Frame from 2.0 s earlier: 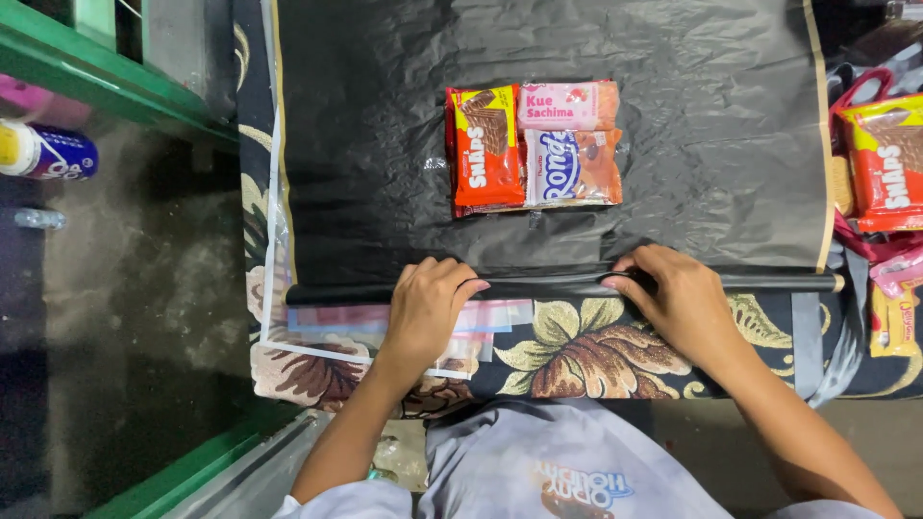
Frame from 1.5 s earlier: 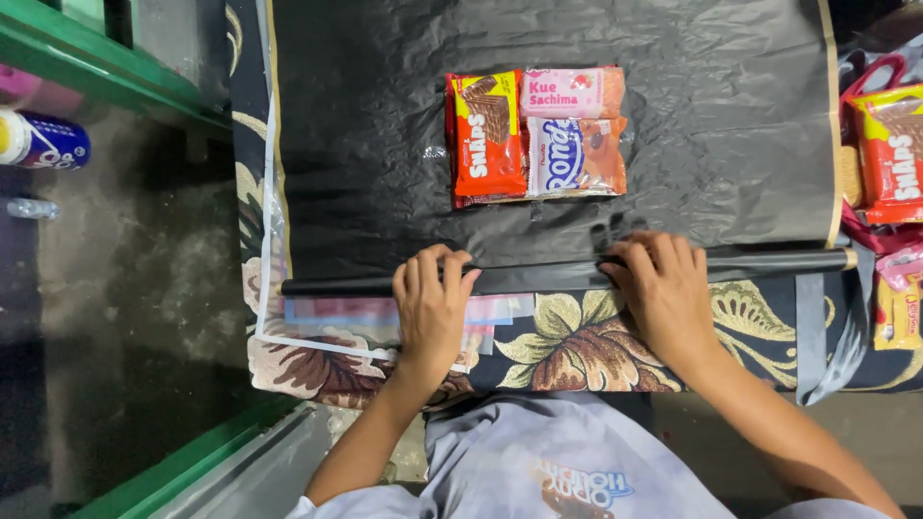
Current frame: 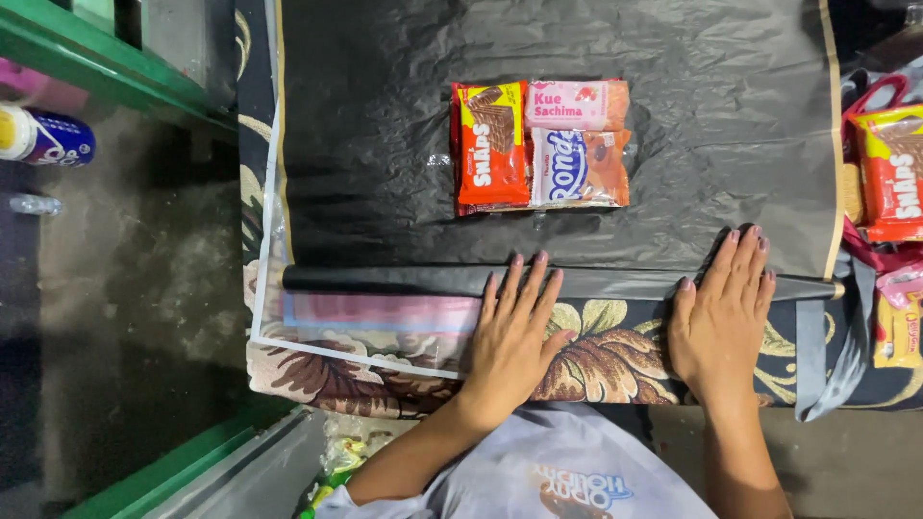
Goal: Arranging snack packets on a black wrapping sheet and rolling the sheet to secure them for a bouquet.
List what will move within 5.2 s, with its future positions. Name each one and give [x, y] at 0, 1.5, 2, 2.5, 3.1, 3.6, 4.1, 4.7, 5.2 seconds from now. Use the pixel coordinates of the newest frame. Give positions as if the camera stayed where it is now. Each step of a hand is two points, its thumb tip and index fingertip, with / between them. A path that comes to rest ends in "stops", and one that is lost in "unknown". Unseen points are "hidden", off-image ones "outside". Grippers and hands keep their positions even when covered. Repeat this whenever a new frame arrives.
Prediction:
left hand: [572, 330]/[560, 273] [460, 287]/[439, 254] [483, 283]/[487, 274] [481, 298]/[489, 282] [486, 277]/[475, 278] [477, 286]/[483, 281] [480, 263]/[471, 261] [480, 260]/[471, 242] [467, 241]/[463, 240]
right hand: [692, 282]/[736, 235] [610, 296]/[577, 266] [604, 281]/[596, 273] [587, 306]/[583, 289] [610, 280]/[609, 273] [612, 297]/[611, 282] [623, 254]/[616, 242] [630, 234]/[625, 230] [623, 250]/[644, 233]

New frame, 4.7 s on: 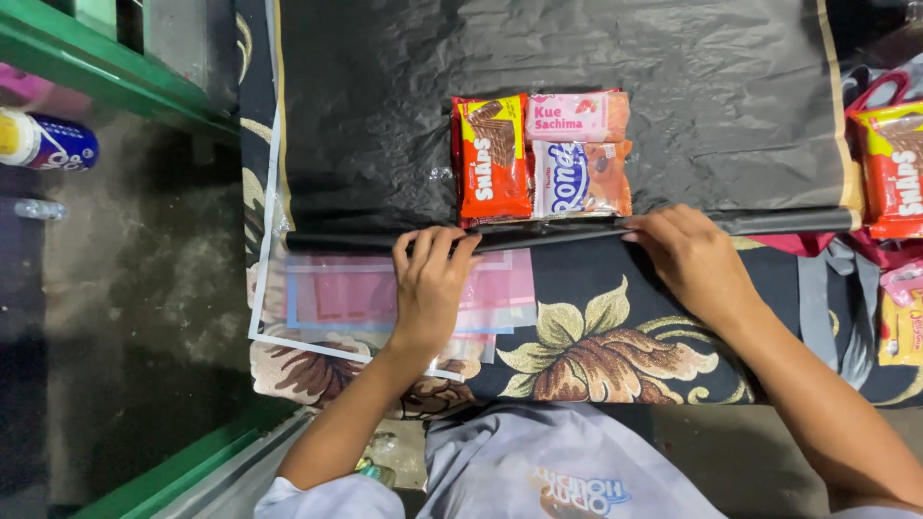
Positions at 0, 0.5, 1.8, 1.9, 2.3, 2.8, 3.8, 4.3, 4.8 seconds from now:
left hand: [483, 261]/[473, 242] [470, 242]/[465, 241] [462, 237]/[454, 242] [462, 239]/[454, 242] [494, 243]/[510, 225] [559, 238]/[587, 200] [565, 240]/[564, 207] [517, 238]/[505, 237] [520, 240]/[500, 237]
right hand: [633, 232]/[628, 228] [626, 248]/[647, 231] [627, 227]/[655, 224] [625, 228]/[655, 226] [626, 228]/[656, 228] [626, 229]/[659, 235] [582, 229]/[599, 226] [582, 234]/[602, 225] [587, 227]/[604, 226]

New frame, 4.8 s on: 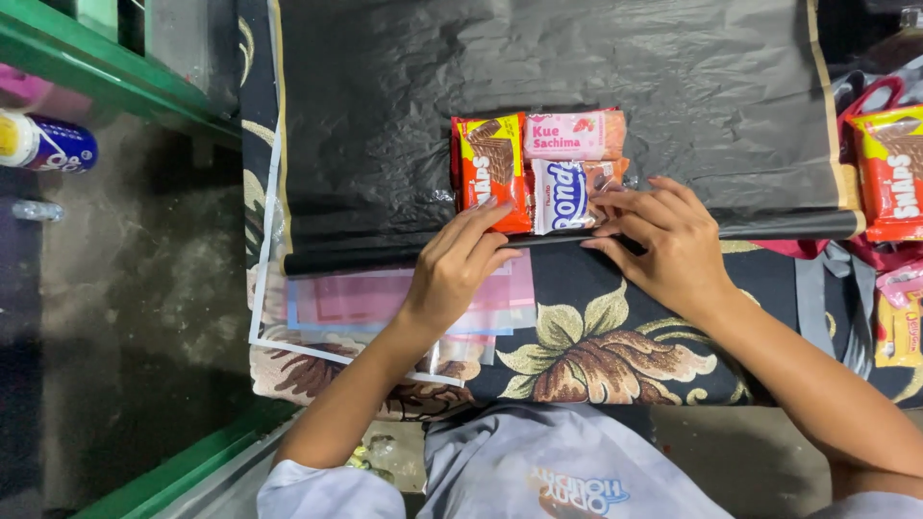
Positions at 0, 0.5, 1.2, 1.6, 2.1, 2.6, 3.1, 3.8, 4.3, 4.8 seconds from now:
black wrapping sheet with gold border: [557, 108] [556, 109] [556, 107] [555, 106] [558, 106] [557, 105] [555, 105] [558, 99] [569, 93] [572, 88]
bundle of snack packets: [539, 172] [541, 174] [539, 170] [540, 170] [540, 170] [540, 171] [539, 170] [544, 164] [554, 162] [556, 159]
left hand: [522, 245]/[502, 241] [511, 234]/[494, 238] [509, 234]/[495, 237] [508, 238]/[488, 237] [506, 227]/[517, 228] [557, 237]/[559, 220] [556, 228]/[581, 203] [555, 226]/[577, 212] [556, 227]/[584, 214] [561, 231]/[582, 200]
right hand: [588, 233]/[605, 232] [587, 232]/[601, 229] [593, 231]/[612, 229] [594, 231]/[614, 231] [595, 230]/[638, 237] [593, 232]/[638, 238] [602, 236]/[629, 229] [655, 220]/[669, 206] unknown

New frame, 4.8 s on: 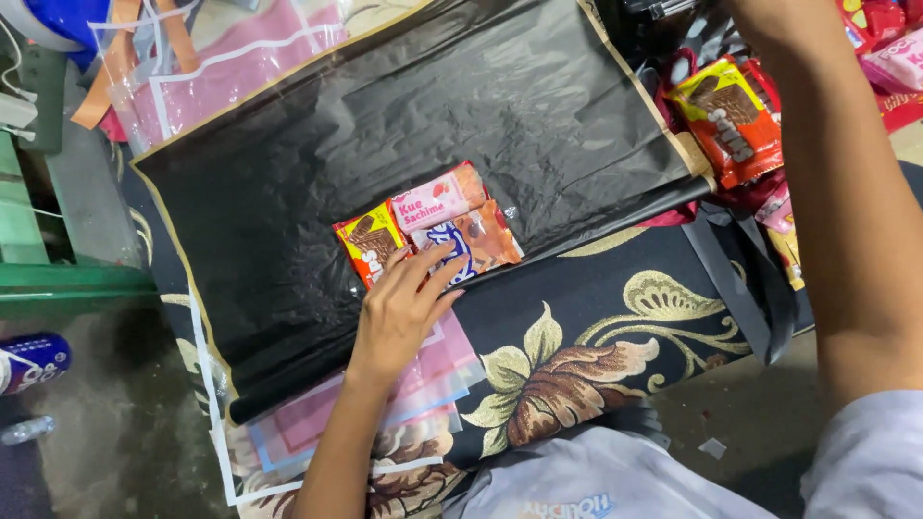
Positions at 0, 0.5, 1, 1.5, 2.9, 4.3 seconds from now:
piece of clear tape: hidden [687, 39] [691, 36] [601, 142] [472, 288] hidden
right hand: [709, 3]/outside [694, 30]/[694, 40] [712, 21]/[704, 33] [605, 123]/[602, 138] [482, 292]/[511, 224] [477, 302]/[483, 262]

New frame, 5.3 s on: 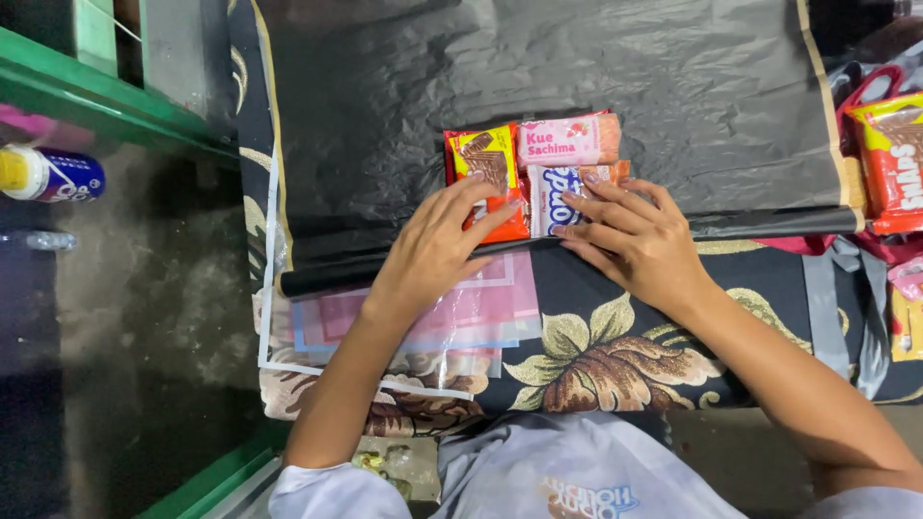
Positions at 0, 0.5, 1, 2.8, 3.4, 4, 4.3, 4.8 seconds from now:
piece of clear tape: hidden hidden hidden hidden [776, 116] [497, 256] [502, 257] [493, 258]
left hand: [487, 258]/[511, 208] [485, 253]/[488, 227] [487, 249]/[500, 215] [490, 251]/[496, 216] [490, 246]/[491, 221] [482, 243]/[493, 211] [483, 244]/[490, 211] [482, 241]/[489, 204]
right hand: [563, 237]/[562, 233] [565, 243]/[563, 235] [562, 245]/[564, 235] outside [793, 110]/[784, 114] [511, 259]/[501, 248] [512, 267]/[502, 240] [516, 260]/[548, 182]

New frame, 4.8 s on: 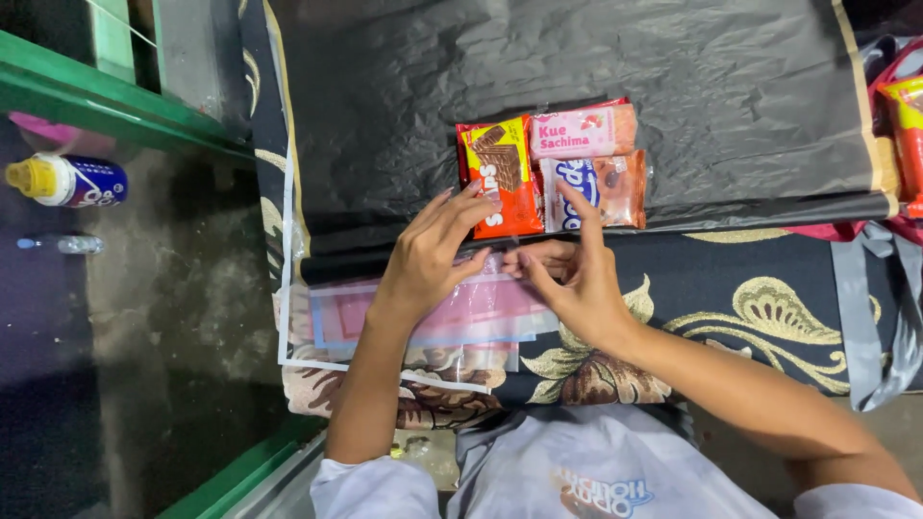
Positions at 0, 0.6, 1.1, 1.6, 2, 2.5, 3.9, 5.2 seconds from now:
piece of clear tape: [503, 261] [501, 261] [498, 261] [503, 264] [540, 289] [662, 152] [641, 180] [640, 184]
left hand: [492, 244]/[498, 207] [492, 244]/[508, 224] [489, 247]/[509, 224] [491, 246]/[511, 222] [492, 245]/[514, 221] [546, 305]/[558, 285] [607, 275]/[625, 229] [614, 274]/[637, 229]
right hand: [527, 262]/[557, 183] [521, 259]/[545, 184] [521, 272]/[497, 250] [524, 278]/[504, 256] [548, 280]/[530, 280] [665, 153]/[687, 173] [648, 179]/[645, 176] [644, 193]/[637, 185]

